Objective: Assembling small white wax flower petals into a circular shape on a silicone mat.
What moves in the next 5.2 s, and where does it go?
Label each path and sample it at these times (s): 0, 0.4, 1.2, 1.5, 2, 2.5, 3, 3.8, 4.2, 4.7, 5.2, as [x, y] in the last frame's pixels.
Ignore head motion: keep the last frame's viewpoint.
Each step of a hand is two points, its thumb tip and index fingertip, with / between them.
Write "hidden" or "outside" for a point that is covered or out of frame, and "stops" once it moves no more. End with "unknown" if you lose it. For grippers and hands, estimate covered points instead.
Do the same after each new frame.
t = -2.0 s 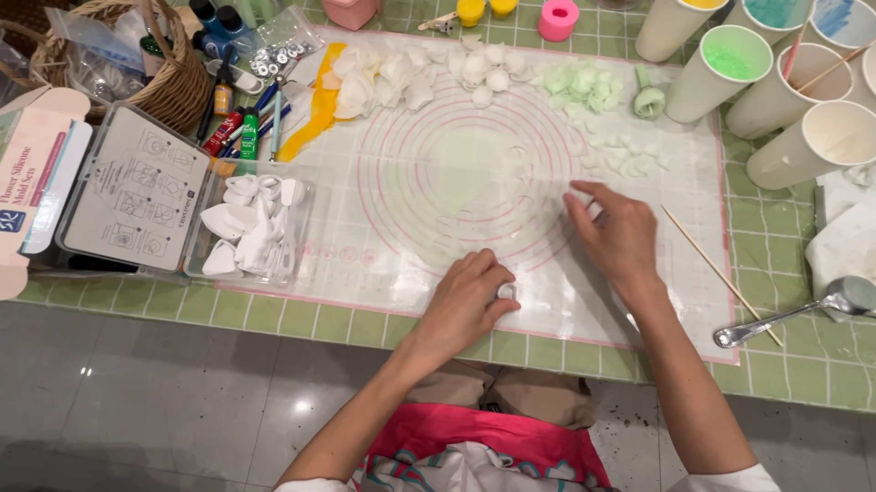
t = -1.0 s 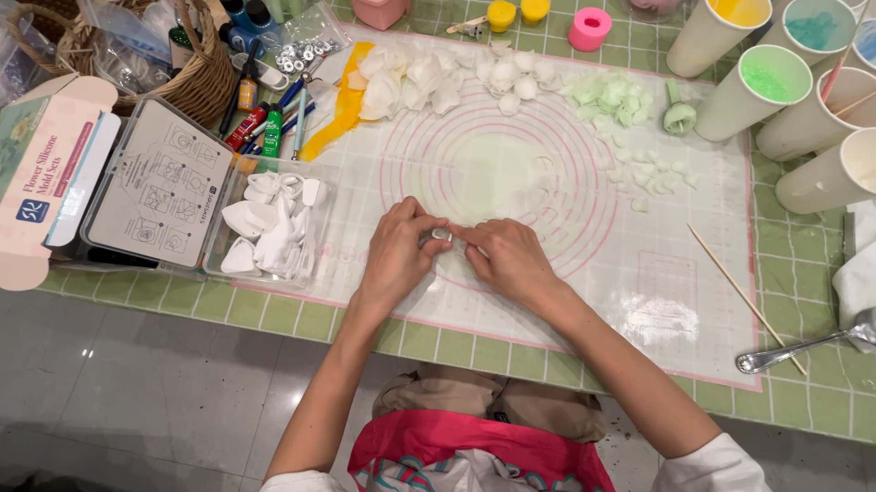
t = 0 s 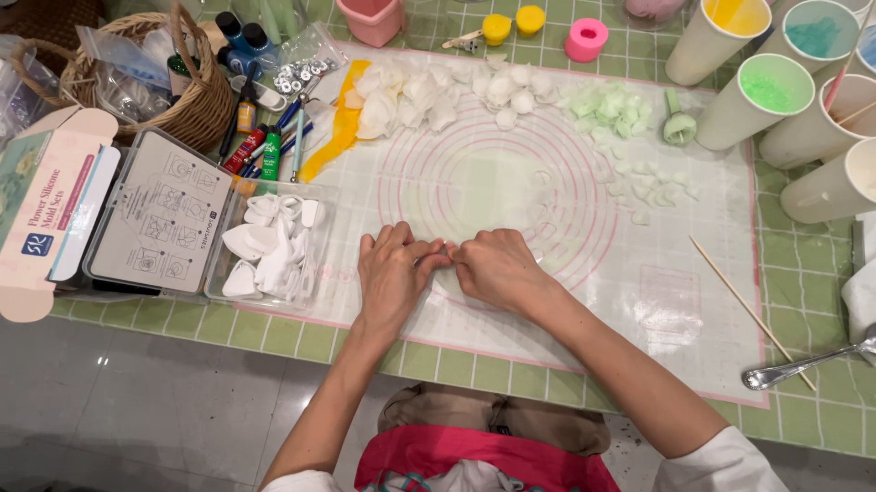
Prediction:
small white petal cutter: [443, 250] [452, 247] [442, 246] [441, 248] [441, 252] [439, 257] [434, 267] [517, 243] [567, 248] [568, 244] [565, 258]
white silicone petal mold half: hidden hidden hidden hidden [487, 267] hidden hidden [565, 261] [586, 261] [609, 262] [617, 258]
white silicone petal mold half: hidden hidden hidden hidden hidden hidden hidden [470, 248] [515, 248] [518, 241] [513, 251]
left hand: [445, 262]/[438, 244] [448, 263]/[437, 242] [445, 269]/[415, 239] [447, 264]/[415, 245] [451, 260]/[438, 246] [451, 266]/[439, 247] [438, 266]/[433, 253] [510, 241]/[511, 236] [555, 245]/[553, 244] [556, 241]/[558, 230] [546, 247]/[556, 240]
right hand: [460, 261]/[462, 267] [459, 257]/[471, 270] [471, 269]/[452, 259] [455, 277]/[451, 257] [450, 280]/[454, 238] [452, 278]/[454, 238] [449, 280]/[455, 238] [524, 251]/[518, 225] [560, 258]/[566, 232] [570, 250]/[568, 232] [605, 228]/[595, 232]

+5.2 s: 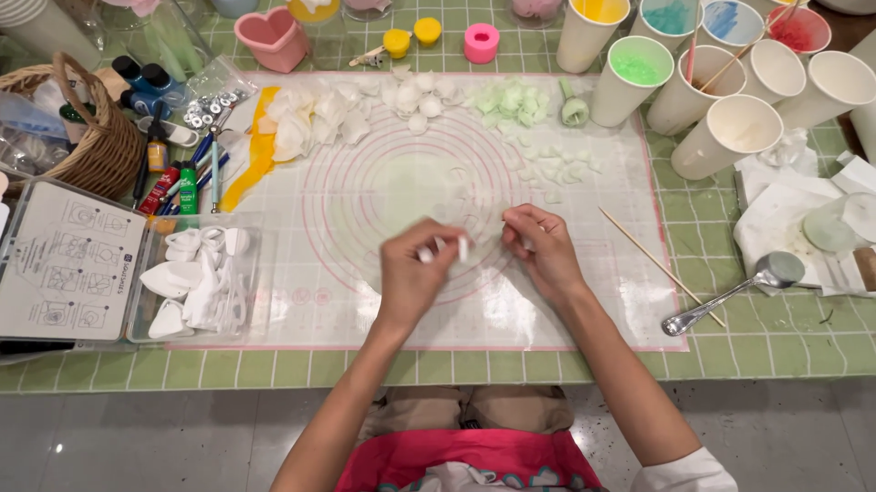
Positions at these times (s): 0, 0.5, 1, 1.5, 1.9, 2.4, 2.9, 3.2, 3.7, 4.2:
small white petal cutter: [463, 249] [425, 256] stops
white silicone petal mold half: [527, 243] [530, 231] [487, 255] [429, 266] [398, 272] [411, 228] [452, 210] [458, 211] [466, 205] [477, 184]
white silicone petal mold half: [427, 253] [439, 248] [404, 264] hidden hidden hidden hidden hidden hidden [418, 202]
thin pale wax petal: hidden hidden [445, 245] [394, 260] [364, 263] hidden hidden hidden hidden hidden
left hand: [457, 244]/[463, 235] [473, 232]/[475, 228] [439, 250]/[439, 251] [385, 265]/[386, 266] [355, 265]/[359, 266] [402, 218]/[404, 222] [441, 205]/[440, 206] [445, 205]/[441, 206] [451, 197]/[445, 196] [449, 200]/[448, 191]
right hand: [512, 218]/[504, 223] [498, 221]/[491, 225] [454, 246]/[449, 250] [410, 265]/[397, 258] [399, 272]/[394, 259] [421, 222]/[407, 207] [468, 201]/[451, 195] [468, 204]/[458, 198] [476, 203]/[463, 190] [487, 187]/[477, 170]

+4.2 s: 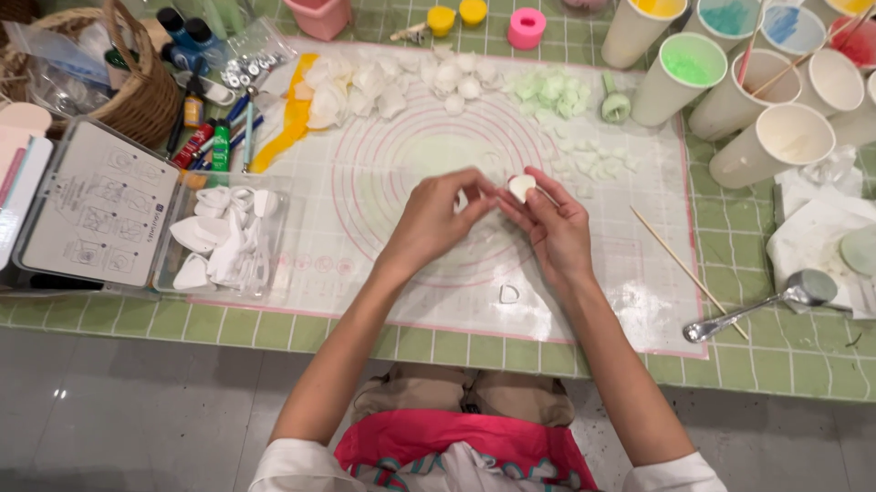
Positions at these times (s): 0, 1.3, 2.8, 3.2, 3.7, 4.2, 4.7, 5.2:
white silicone petal mold half: [521, 187] [505, 198] [510, 200] [509, 202] [503, 202] [504, 197] [512, 195] [524, 198]
white silicone petal mold half: [460, 202] [500, 194] [507, 197] [507, 199] [500, 199] [502, 194] [482, 193] [451, 205]
left hand: [494, 204]/[492, 194] [504, 198]/[504, 184] [512, 208]/[513, 192] [513, 202]/[515, 199] [500, 198]/[507, 194] [497, 186]/[505, 173] [511, 184]/[508, 170] [480, 184]/[498, 179]
right hand: [532, 192]/[523, 172] [522, 197]/[506, 178] [507, 212]/[510, 171] [512, 210]/[510, 184] [502, 211]/[502, 181] [515, 199]/[506, 175] [519, 203]/[511, 173] [537, 203]/[523, 192]

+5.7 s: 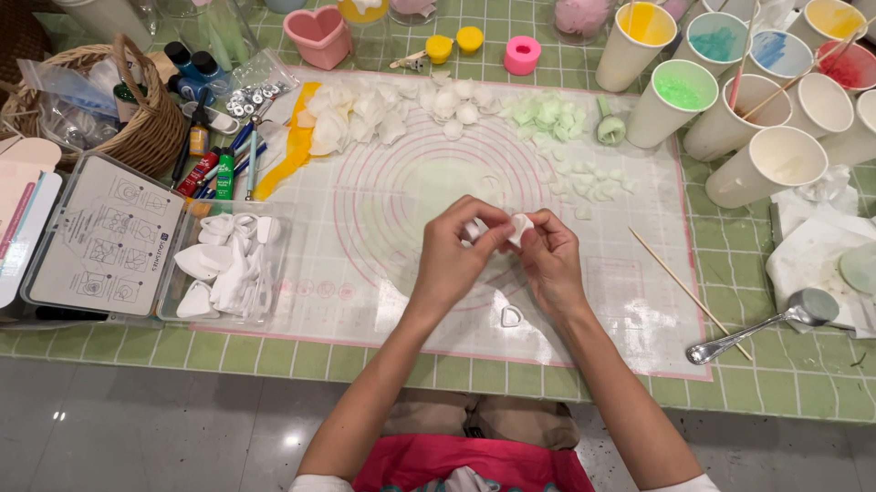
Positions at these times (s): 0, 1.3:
white silicone petal mold half: [520, 228] [526, 258]
thin pale wax petal: [513, 224] [493, 227]
left hand: [511, 227]/[508, 223] [490, 222]/[480, 228]
right hand: [528, 227]/[520, 222] [497, 236]/[500, 229]

